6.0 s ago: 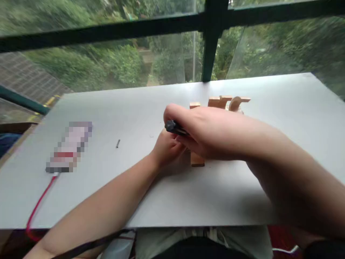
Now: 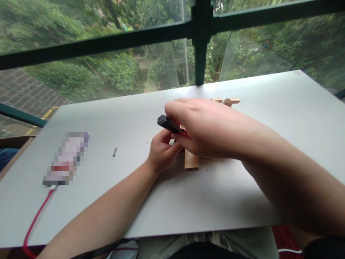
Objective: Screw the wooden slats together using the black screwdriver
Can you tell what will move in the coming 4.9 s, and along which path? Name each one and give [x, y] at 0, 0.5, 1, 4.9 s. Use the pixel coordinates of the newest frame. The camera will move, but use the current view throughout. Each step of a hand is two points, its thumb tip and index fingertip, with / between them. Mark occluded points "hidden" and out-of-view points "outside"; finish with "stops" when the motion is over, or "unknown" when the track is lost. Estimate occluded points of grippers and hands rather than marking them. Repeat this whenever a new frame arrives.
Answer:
black screwdriver: [171, 126] [168, 124] [168, 123] [175, 149]
right hand: [180, 133]/[177, 128] [179, 125]/[157, 123] [177, 124]/[159, 125] [177, 156]/[175, 154]

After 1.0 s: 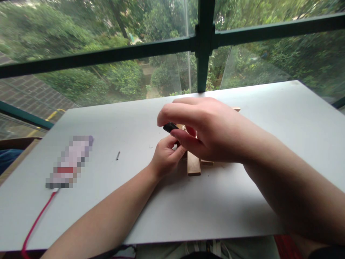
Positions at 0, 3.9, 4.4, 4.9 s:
black screwdriver: [172, 129] [178, 155] [179, 146] [181, 140]
right hand: [181, 131]/[164, 131] [181, 161]/[178, 159] [188, 155]/[184, 153] [176, 148]/[186, 147]

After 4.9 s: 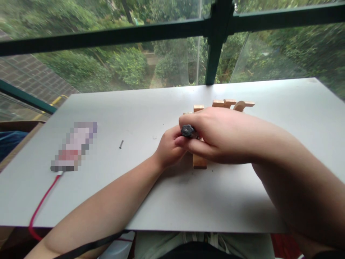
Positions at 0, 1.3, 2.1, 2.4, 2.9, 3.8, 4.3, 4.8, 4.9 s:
black screwdriver: [189, 132] [193, 130] [189, 126] [193, 119] [194, 114] [193, 119] [194, 118] [195, 120] [196, 120]
left hand: [196, 138]/[195, 137] [194, 139]/[196, 133] [193, 138]/[189, 143] [192, 137]/[192, 138] [193, 137]/[195, 136] stops
right hand: [183, 140]/[193, 139] [194, 132]/[185, 131] [193, 132]/[187, 132] [195, 126]/[187, 122] [192, 122]/[193, 116] [196, 126]/[188, 126] [200, 124]/[186, 120] [192, 126]/[201, 127] [191, 125]/[204, 126]

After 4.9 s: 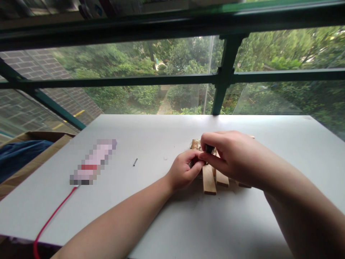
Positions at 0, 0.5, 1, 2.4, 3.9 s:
left hand: [202, 162]/[205, 162] [202, 162]/[206, 162] [200, 163]/[206, 163] [203, 163]/[206, 162] [207, 190]/[207, 163]
right hand: [205, 154]/[215, 155] [206, 150]/[209, 155] [211, 151]/[201, 140] [212, 157]/[206, 153] [205, 152]/[214, 152]

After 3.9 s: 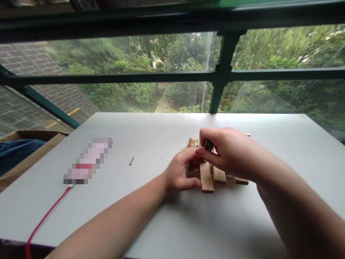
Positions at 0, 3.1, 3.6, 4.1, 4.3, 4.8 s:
left hand: [203, 188]/[204, 161] [211, 206]/[208, 162] [210, 203]/[209, 161] [209, 203]/[206, 158] [208, 203]/[206, 159] [206, 200]/[206, 159]

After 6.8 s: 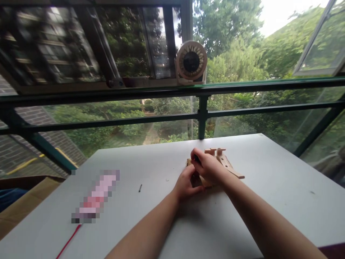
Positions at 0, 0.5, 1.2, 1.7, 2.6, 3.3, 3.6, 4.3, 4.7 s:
black screwdriver: [196, 159] [198, 157] [207, 158] [205, 157] [206, 158] [204, 159] [207, 161] [205, 159] [203, 159]
right hand: [193, 162]/[193, 161] [198, 159]/[197, 159] [201, 159]/[206, 159] [200, 159]/[204, 159] [199, 159]/[204, 160] [200, 160]/[202, 161] [205, 161]/[206, 162] [200, 159]/[208, 161] [197, 161]/[205, 162]

